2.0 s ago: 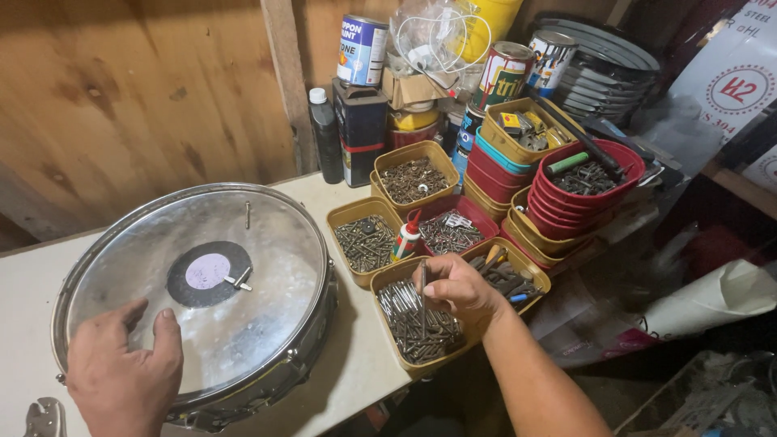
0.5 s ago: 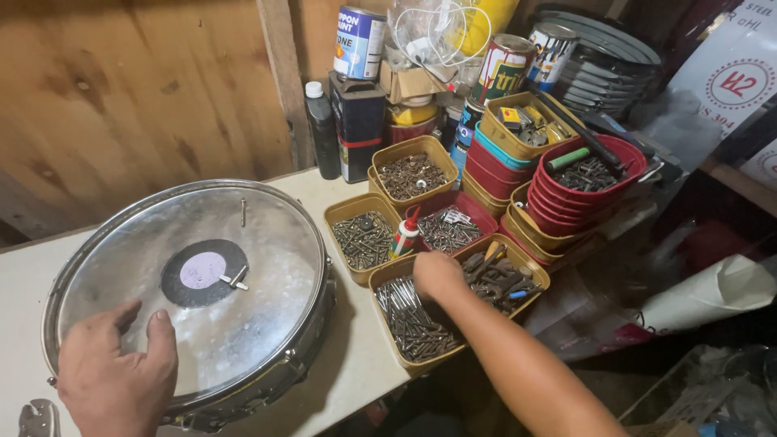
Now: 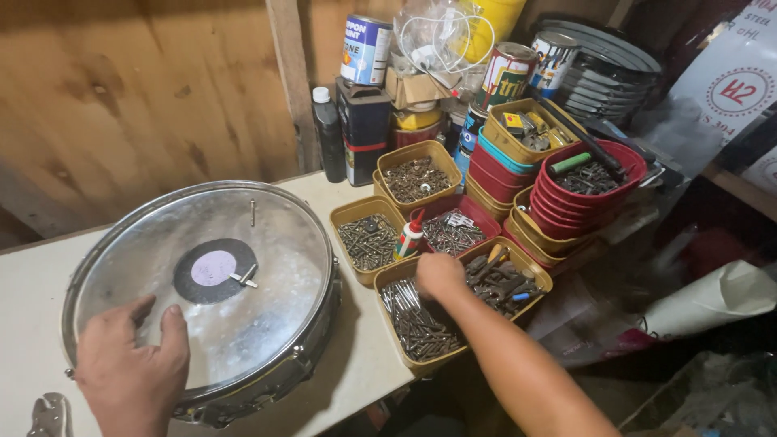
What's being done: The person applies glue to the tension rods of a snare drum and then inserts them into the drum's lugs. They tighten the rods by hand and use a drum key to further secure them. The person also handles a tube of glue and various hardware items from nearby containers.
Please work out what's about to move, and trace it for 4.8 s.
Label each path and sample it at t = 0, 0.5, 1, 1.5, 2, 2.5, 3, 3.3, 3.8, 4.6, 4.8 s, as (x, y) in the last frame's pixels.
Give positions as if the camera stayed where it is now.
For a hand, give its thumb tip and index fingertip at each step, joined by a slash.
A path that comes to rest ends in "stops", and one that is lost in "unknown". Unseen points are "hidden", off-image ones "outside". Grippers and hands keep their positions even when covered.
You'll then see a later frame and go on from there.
small glue bottle with red nozzle: (409, 239) (409, 239) (409, 239) (409, 239) (409, 239) (409, 239) (409, 239) (415, 235) (414, 234) (303, 382) (290, 391)
long metal tension rod: hidden (429, 291) (434, 307) (442, 316) (445, 314) (307, 436) outside (252, 426) (264, 419) (218, 430) (216, 436)
left hand: (168, 311)/(148, 297) (168, 311)/(147, 297) (168, 310)/(147, 297) (169, 311)/(148, 298) (168, 311)/(146, 299) (308, 416)/(301, 394) outside outside/(206, 430) outside/(220, 430) outside outside
right hand: (429, 278)/(431, 281) (430, 279)/(428, 284) (436, 287)/(426, 291) (441, 294)/(434, 299) (441, 296)/(435, 300) (317, 435)/(313, 415) (409, 220)/(439, 195) (399, 243)/(420, 230) (398, 244)/(421, 227) (323, 385)/(293, 357) (312, 378)/(280, 368)

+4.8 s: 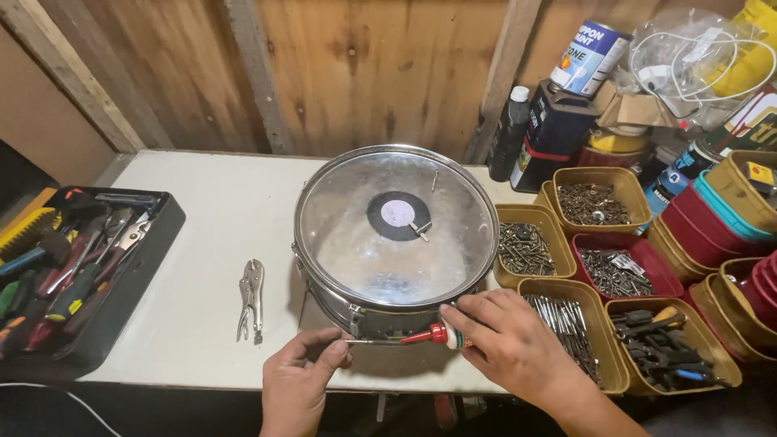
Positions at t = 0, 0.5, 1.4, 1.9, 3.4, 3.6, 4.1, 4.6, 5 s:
small glue bottle with red nozzle: (448, 335) (443, 336) (445, 336) (446, 335) (678, 269) (678, 291) (662, 302) (650, 311) (647, 310)
long metal tension rod: (370, 342) (368, 344) (370, 344) (372, 344) hidden hidden hidden (330, 329) (335, 310)
right hand: (463, 335)/(446, 312) (463, 329)/(438, 311) (462, 332)/(440, 314) (463, 329)/(442, 314) (657, 266)/(693, 255) (657, 287)/(690, 277) (647, 303)/(684, 289) (620, 315)/(646, 309) (616, 251)/(651, 232)

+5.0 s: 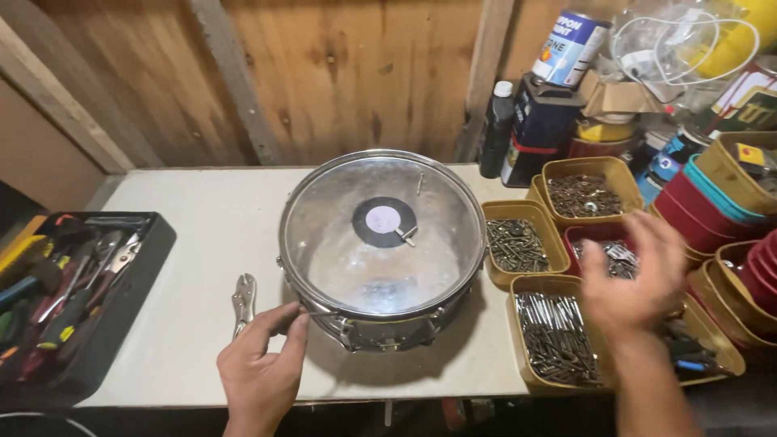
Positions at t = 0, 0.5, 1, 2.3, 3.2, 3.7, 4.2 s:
long metal tension rod: (318, 314) hidden hidden hidden hidden (302, 309) hidden
left hand: (303, 319)/(298, 305) (338, 318)/(333, 299) (339, 318)/(340, 304) (333, 317)/(321, 308) (325, 314)/(319, 299) (283, 304)/(287, 305) (343, 318)/(337, 305)
right hand: (592, 239)/(626, 217) (391, 240)/(406, 211) (403, 236)/(413, 216) (398, 235)/(409, 220) (401, 239)/(411, 223) (486, 263)/(490, 249) (569, 306)/(566, 311)

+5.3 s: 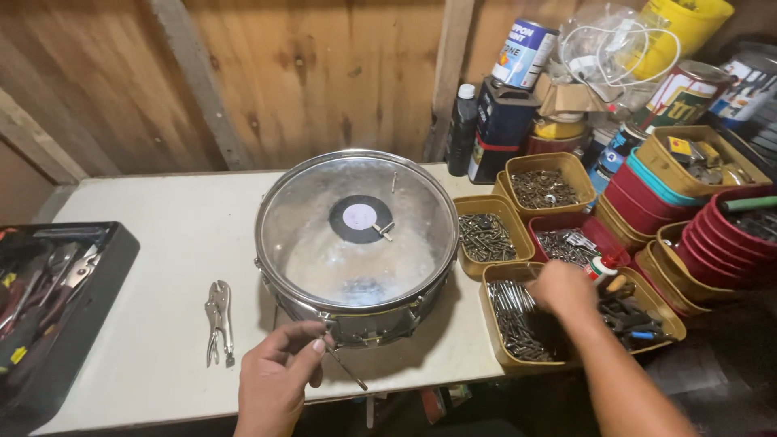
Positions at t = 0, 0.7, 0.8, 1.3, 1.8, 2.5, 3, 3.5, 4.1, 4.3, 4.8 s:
long metal tension rod: (345, 368) (430, 365) (431, 366) (434, 365) (420, 356) (333, 276) (340, 282) (344, 286) (342, 288) (345, 285) (319, 297)
long metal tension rod: hidden (443, 366) (442, 367) (441, 366) (433, 355) (462, 390) (464, 386) hidden hidden hidden hidden
left hand: (322, 342)/(322, 329) (422, 340)/(425, 326) (422, 341)/(424, 326) (425, 341)/(428, 327) (414, 334)/(419, 323) (313, 258)/(310, 251) (319, 265)/(317, 259) (322, 266)/(320, 263) (319, 270)/(317, 265) (323, 270)/(321, 261) (286, 304)/(281, 289)
right hand: (525, 288)/(547, 290) (444, 368)/(442, 367) (441, 368)/(441, 369) (441, 367)/(441, 366) (442, 366)/(441, 368) (462, 393)/(462, 392) (462, 388)/(465, 387) (513, 341)/(501, 338) (574, 255)/(575, 260) (527, 216)/(522, 208) (394, 228)/(403, 209)

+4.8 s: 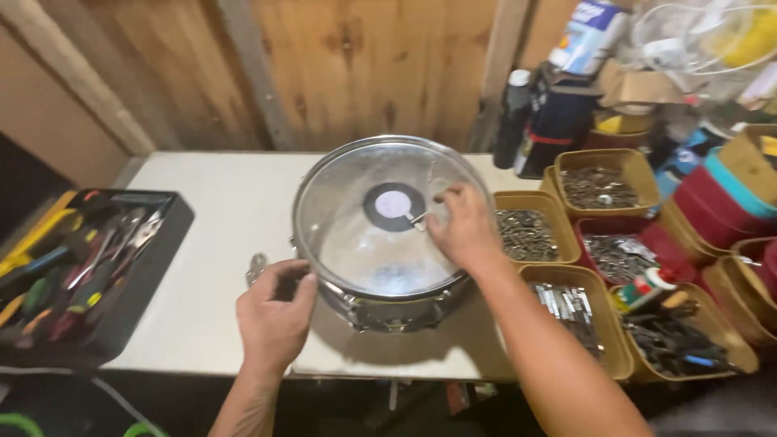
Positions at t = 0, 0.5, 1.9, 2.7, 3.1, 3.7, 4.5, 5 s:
long metal tension rod: (346, 276) (318, 286) (331, 298) (314, 293) (325, 304) (317, 297) (322, 289) (333, 298)
left hand: (314, 278)/(311, 264) (337, 279)/(334, 268) (347, 293)/(349, 282) (330, 286)/(332, 273) (342, 299)/(341, 287) (334, 289)/(334, 275) (337, 280)/(338, 269) (346, 293)/(349, 281)

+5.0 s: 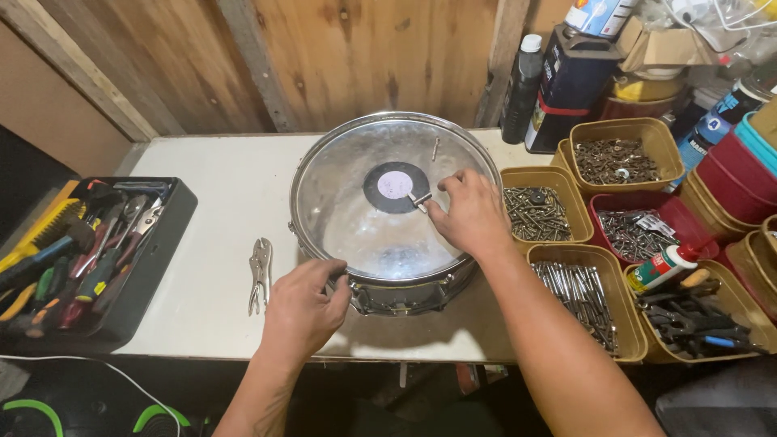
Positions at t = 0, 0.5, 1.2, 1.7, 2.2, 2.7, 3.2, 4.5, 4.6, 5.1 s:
left hand: (343, 279)/(346, 266) (351, 275)/(350, 267) (346, 272)/(351, 266) (349, 272)/(350, 269) (352, 276)/(351, 271) (352, 273)/(349, 269) (353, 274)/(351, 271) (350, 276)/(350, 271) (351, 274)/(351, 272) (355, 265)/(332, 280)

